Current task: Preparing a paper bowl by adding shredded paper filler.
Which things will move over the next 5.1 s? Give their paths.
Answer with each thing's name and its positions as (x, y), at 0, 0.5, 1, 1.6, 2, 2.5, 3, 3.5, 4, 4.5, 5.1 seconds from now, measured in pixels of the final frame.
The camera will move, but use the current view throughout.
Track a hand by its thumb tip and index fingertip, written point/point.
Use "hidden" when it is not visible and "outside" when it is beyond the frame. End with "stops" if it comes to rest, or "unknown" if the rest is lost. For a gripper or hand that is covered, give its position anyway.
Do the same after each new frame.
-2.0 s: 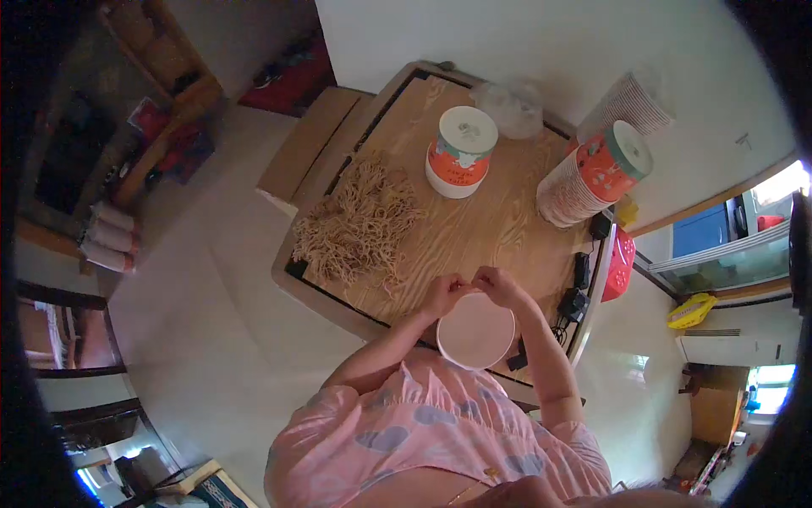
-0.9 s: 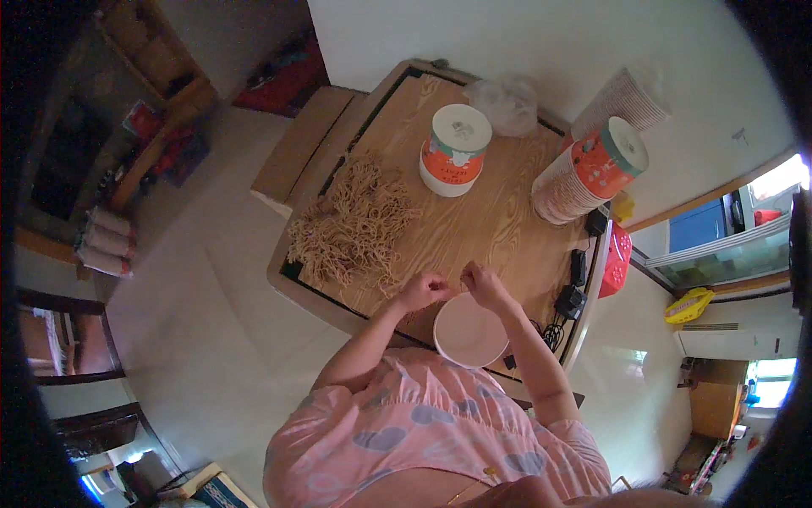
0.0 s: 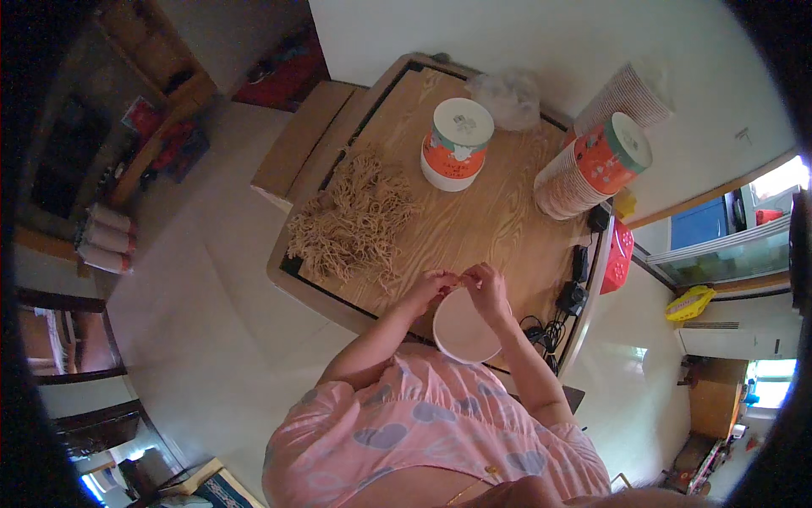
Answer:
left hand: (456, 280)/(457, 280) (447, 276)/(451, 278) (452, 282)/(454, 280) (454, 285)/(450, 282) (454, 282)/(451, 279) (454, 283)/(451, 276) (442, 291)/(443, 289) stops
right hand: (465, 279)/(467, 277) (462, 287)/(463, 282) (464, 284)/(465, 280) (462, 281)/(466, 280) (464, 282)/(466, 280) (462, 283)/(466, 281) (453, 291)/(453, 282) stops

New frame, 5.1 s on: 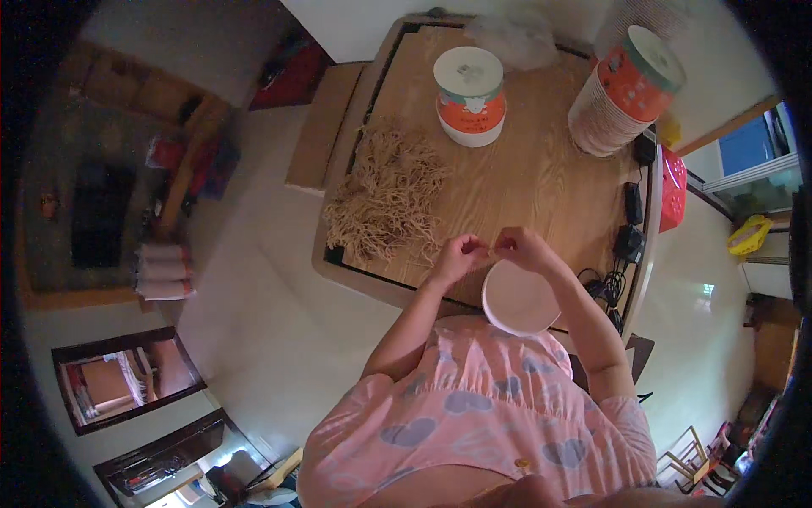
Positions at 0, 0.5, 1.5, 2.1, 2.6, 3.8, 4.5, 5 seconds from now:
orange and teal paper bowl with white interior: (521, 296) (521, 295) (522, 295) (520, 296) (520, 295) (522, 292) (505, 282) (505, 288)
tan twisted paper cord: (492, 250) (493, 247) (492, 250) (493, 244) (495, 238) (501, 246) (507, 241) (504, 261)
left hand: (484, 251)/(486, 247) (493, 251)/(488, 246) (491, 239)/(486, 238) (486, 245)/(486, 243) (490, 233)/(488, 232) (493, 238)/(495, 231) (503, 238)/(502, 237) (501, 255)/(499, 253)
right hand: (499, 252)/(500, 247) (495, 252)/(500, 248) (497, 244)/(500, 244) (501, 242)/(504, 241) (502, 239)/(501, 238) (510, 248)/(511, 248) (512, 247)/(510, 249) (512, 267)/(509, 265)

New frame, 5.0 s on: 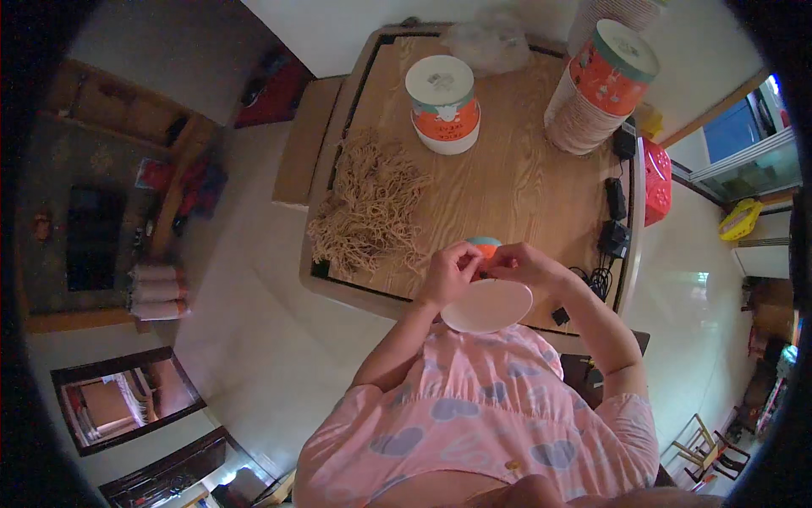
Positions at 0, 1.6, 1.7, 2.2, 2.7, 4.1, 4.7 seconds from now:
orange and teal paper bowl with white interior: (487, 292) (487, 294) (487, 294) (486, 292) (483, 291) (495, 232) (494, 238)
tan twisted paper cord: (485, 265) (487, 270) (487, 270) (485, 272) (484, 271) (460, 270) (475, 275)
left hand: (481, 260)/(479, 258) (480, 263)/(480, 261) (481, 264)/(480, 261) (480, 259)/(477, 257) (482, 262)/(476, 261) (450, 277)/(444, 275) (464, 277)/(464, 271)
right hand: (492, 271)/(490, 269) (493, 275)/(497, 277) (493, 276)/(497, 277) (498, 285)/(499, 272) (500, 288)/(499, 274) (535, 237)/(540, 230) (476, 259)/(476, 267)

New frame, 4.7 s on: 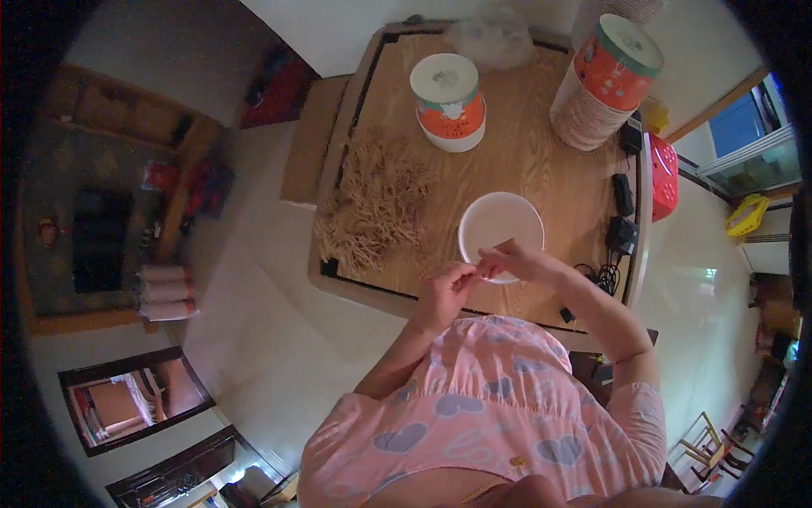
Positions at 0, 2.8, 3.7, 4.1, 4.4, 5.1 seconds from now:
orange and teal paper bowl with white interior: (501, 235) (478, 276) (482, 276) (470, 280) (480, 276) (487, 274)
tan twisted paper cord: (482, 273) (469, 232) (463, 251) (438, 260) (454, 235) (466, 264)
left hand: (472, 275)/(472, 269) (294, 367)/(289, 363) (214, 502)/outside outside (399, 276)/(399, 268) (460, 267)/(460, 268)
right hand: (483, 256)/(484, 264) (476, 236)/(467, 245) (467, 249)/(460, 255) (450, 258)/(441, 264) (472, 246)/(450, 242) (473, 265)/(469, 264)

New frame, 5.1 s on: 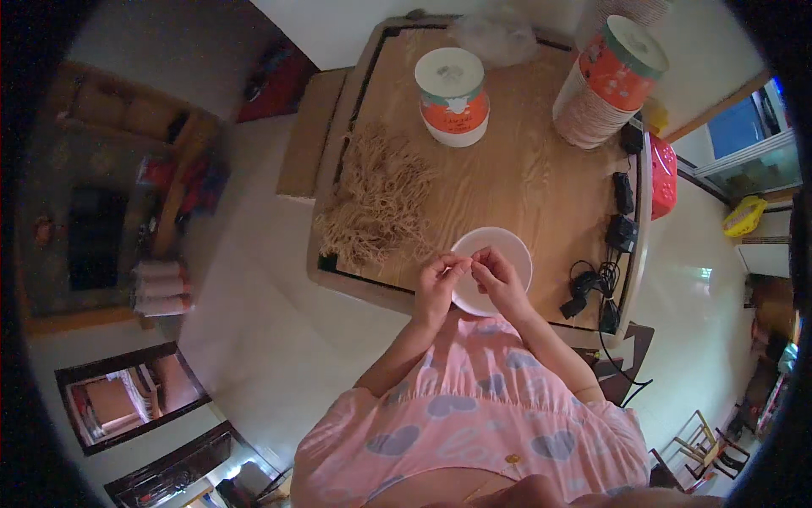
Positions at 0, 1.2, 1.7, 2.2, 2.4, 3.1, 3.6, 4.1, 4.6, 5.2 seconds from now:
tan twisted paper cord: (469, 260) (471, 250) (483, 245) (482, 244) (481, 245) (478, 253) stops
left hand: (464, 263)/(464, 264) (468, 251)/(462, 253) (461, 229)/(473, 224) (463, 234)/(476, 230) (462, 236)/(476, 231) (459, 250)/(468, 243) (463, 248)/(471, 242) stops
right hand: (477, 262)/(472, 261) (474, 259)/(476, 260) (483, 243)/(482, 248) (481, 243)/(481, 246) (481, 243)/(480, 247) (480, 255)/(481, 259) (479, 253)/(479, 256) (481, 251)/(479, 253) (480, 250)/(478, 251) (477, 260)/(481, 251)

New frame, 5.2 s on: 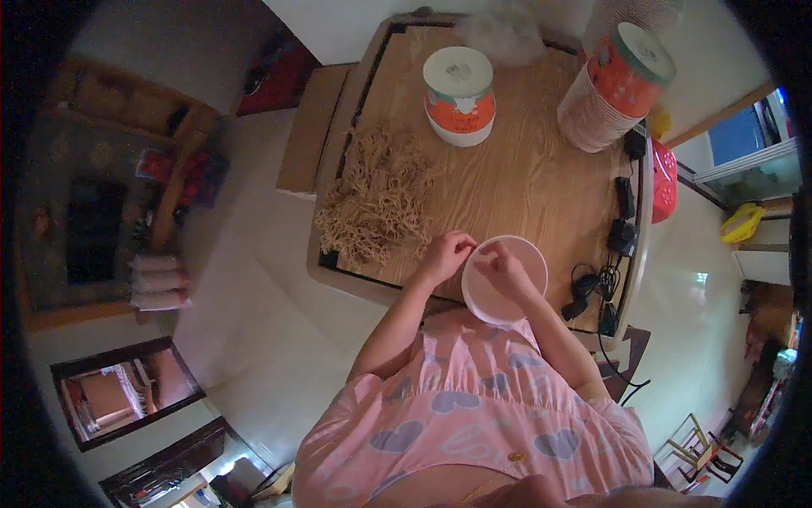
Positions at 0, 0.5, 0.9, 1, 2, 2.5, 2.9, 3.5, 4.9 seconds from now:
tan twisted paper cord: (478, 251) (470, 284) (483, 247) (483, 246) (487, 287) (489, 289) (486, 286) (485, 241) (480, 244)
left hand: (467, 247)/(472, 243) (467, 250)/(473, 246) (484, 239)/(487, 239) (484, 239)/(487, 238) (491, 242)/(488, 243) (492, 242)/(486, 245) (477, 247)/(471, 246) (485, 247)/(482, 242) (473, 236)/(479, 239)
right hand: (480, 261)/(484, 252) (455, 254)/(456, 247) (486, 244)/(495, 243) (487, 244)/(496, 243) (488, 222)/(501, 230) (497, 228)/(502, 227) (492, 229)/(497, 229) (489, 234)/(490, 232) (492, 246)/(485, 241)

